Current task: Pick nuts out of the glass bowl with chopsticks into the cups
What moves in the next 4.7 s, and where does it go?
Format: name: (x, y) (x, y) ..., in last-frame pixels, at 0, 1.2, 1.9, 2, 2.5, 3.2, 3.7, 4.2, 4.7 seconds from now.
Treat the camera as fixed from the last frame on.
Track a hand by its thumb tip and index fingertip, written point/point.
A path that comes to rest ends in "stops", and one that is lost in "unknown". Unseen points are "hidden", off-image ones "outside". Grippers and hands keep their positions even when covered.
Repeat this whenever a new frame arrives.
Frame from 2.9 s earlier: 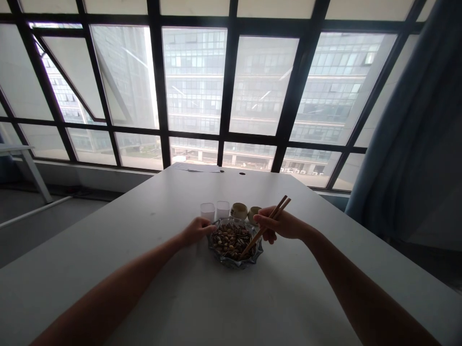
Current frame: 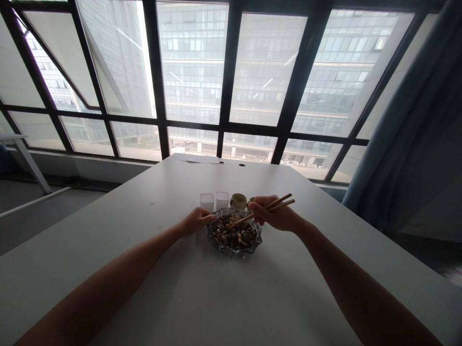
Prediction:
wooden chopsticks: (262, 211) (281, 191) (273, 200) (274, 200) (276, 201) (286, 194) (271, 205) (267, 205) (265, 207)
right hand: (248, 207)/(255, 219) (289, 176)/(284, 191) (265, 193)/(266, 205) (266, 191)/(267, 204) (270, 189)/(269, 204) (274, 183)/(278, 197) (262, 193)/(264, 209) (256, 196)/(260, 211) (255, 199)/(259, 213)

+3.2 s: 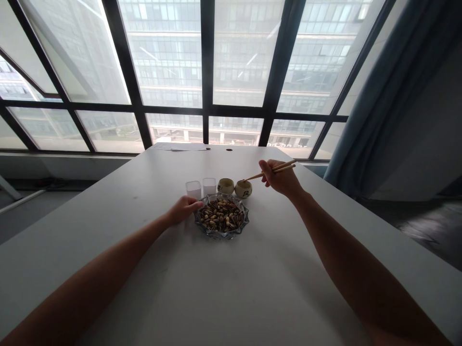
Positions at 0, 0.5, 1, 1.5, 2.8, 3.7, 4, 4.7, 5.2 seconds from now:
wooden chopsticks: (271, 172) (256, 185) (252, 186) (250, 188) (264, 176) (266, 176) (268, 176) (268, 173) (234, 192)
small dark nut: hidden hidden hidden hidden hidden hidden hidden (225, 185) (200, 192)
left hand: (204, 204)/(191, 210) (205, 204)/(191, 210) (205, 204)/(191, 210) (205, 203)/(191, 209) (204, 204)/(190, 210) (191, 190)/(184, 182) (196, 195)/(191, 185) (196, 197)/(192, 177) (199, 199)/(195, 179)
right hand: (258, 163)/(263, 176) (246, 174)/(250, 190) (240, 177)/(246, 192) (239, 180)/(245, 194) (260, 158)/(260, 176) (261, 163)/(259, 180) (263, 162)/(261, 179) (264, 154)/(261, 173) (228, 186)/(229, 195)

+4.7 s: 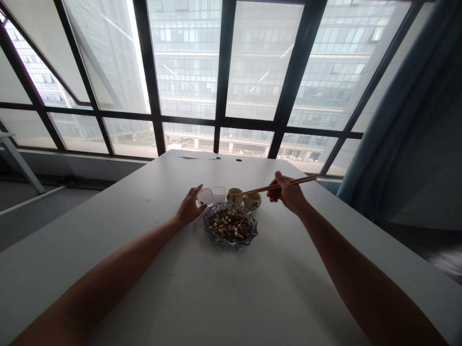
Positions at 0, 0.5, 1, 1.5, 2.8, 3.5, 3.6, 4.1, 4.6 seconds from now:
wooden chopsticks: (278, 186) (245, 203) (256, 200) (271, 202) (257, 212) (255, 201) (253, 204) (260, 192) (258, 182)
small dark nut: (235, 195) (212, 200) hidden hidden hidden hidden hidden hidden hidden
left hand: (206, 205)/(203, 184) (209, 206)/(207, 187) (208, 205)/(203, 186) (201, 203)/(198, 205) (213, 215)/(197, 218) stops
right hand: (275, 168)/(271, 186) (239, 196)/(239, 205) (247, 187)/(250, 203) (258, 189)/(264, 207) (245, 205)/(251, 218) (243, 197)/(249, 207) (241, 200)/(248, 210) (244, 184)/(252, 200) (244, 176)/(253, 188)

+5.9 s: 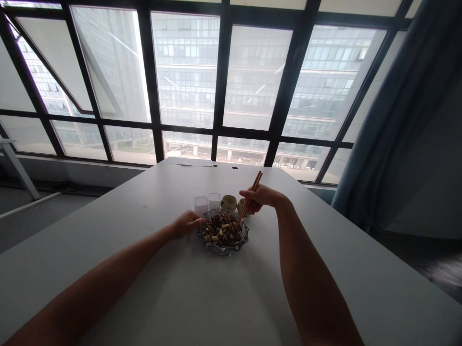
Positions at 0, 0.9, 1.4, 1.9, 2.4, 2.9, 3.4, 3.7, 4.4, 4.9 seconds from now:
wooden chopsticks: (249, 200) (244, 195) (245, 194) (243, 196) (245, 192) (252, 190) (252, 197) (251, 197) (250, 193) (239, 181)
left hand: (206, 220)/(191, 224) (206, 220)/(191, 223) (206, 220)/(191, 224) (206, 219)/(191, 223) (205, 220)/(191, 224) (204, 219)/(189, 224) (196, 208)/(195, 198) (197, 212)/(196, 201) (197, 212)/(195, 206) (198, 212)/(200, 199)
right hand: (237, 193)/(246, 205) (230, 192)/(238, 201) (232, 189)/(240, 200) (230, 192)/(239, 203) (234, 183)/(241, 197) (240, 179)/(247, 194) (239, 187)/(248, 202) (238, 188)/(247, 202) (238, 183)/(245, 195) (231, 170)/(232, 183)

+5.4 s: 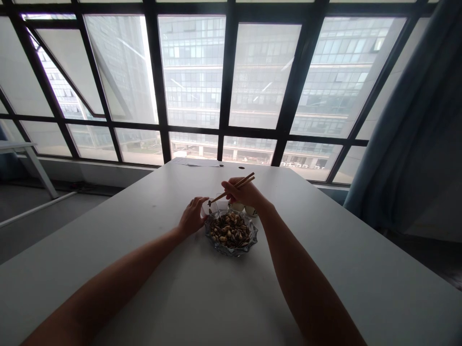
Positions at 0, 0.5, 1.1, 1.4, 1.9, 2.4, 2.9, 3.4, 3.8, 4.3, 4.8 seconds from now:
wooden chopsticks: (232, 189) (245, 189) (276, 242) (272, 254) (269, 247) (269, 241) (264, 248) (268, 250) (271, 252) (280, 239) (277, 242)
left hand: (207, 214)/(209, 199) (207, 212)/(205, 197) (202, 207)/(198, 201) (211, 209)/(198, 219) (216, 217)/(202, 224) stops
right hand: (220, 184)/(226, 194) (234, 181)/(236, 193) (276, 229)/(266, 242) (259, 244)/(263, 256) (259, 240)/(260, 250) (262, 235)/(260, 241) (257, 238)/(258, 252) (260, 239)/(257, 255) (258, 242)/(262, 256) (267, 228)/(266, 240) (266, 231)/(264, 243)

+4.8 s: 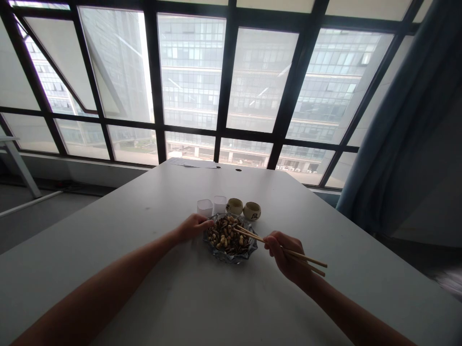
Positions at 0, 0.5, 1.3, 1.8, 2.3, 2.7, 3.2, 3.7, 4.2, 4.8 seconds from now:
wooden chopsticks: (281, 249) (277, 248) (280, 242) (282, 240) (284, 231) (281, 232) (274, 235) (290, 252) (290, 254) (291, 231)
left hand: (215, 222)/(199, 228) (215, 222)/(200, 228) (215, 222)/(200, 228) (215, 222)/(199, 229) (215, 222)/(200, 228) (215, 222)/(200, 228) (215, 222)/(200, 228) (215, 222)/(201, 229) (215, 222)/(201, 229) (205, 210)/(198, 219)
right hand: (269, 238)/(267, 250) (264, 242)/(264, 251) (270, 229)/(267, 242) (274, 227)/(269, 240) (283, 216)/(276, 229) (281, 219)/(273, 229) (279, 222)/(271, 234) (281, 243)/(273, 249) (279, 245)/(271, 251) (290, 216)/(279, 228)

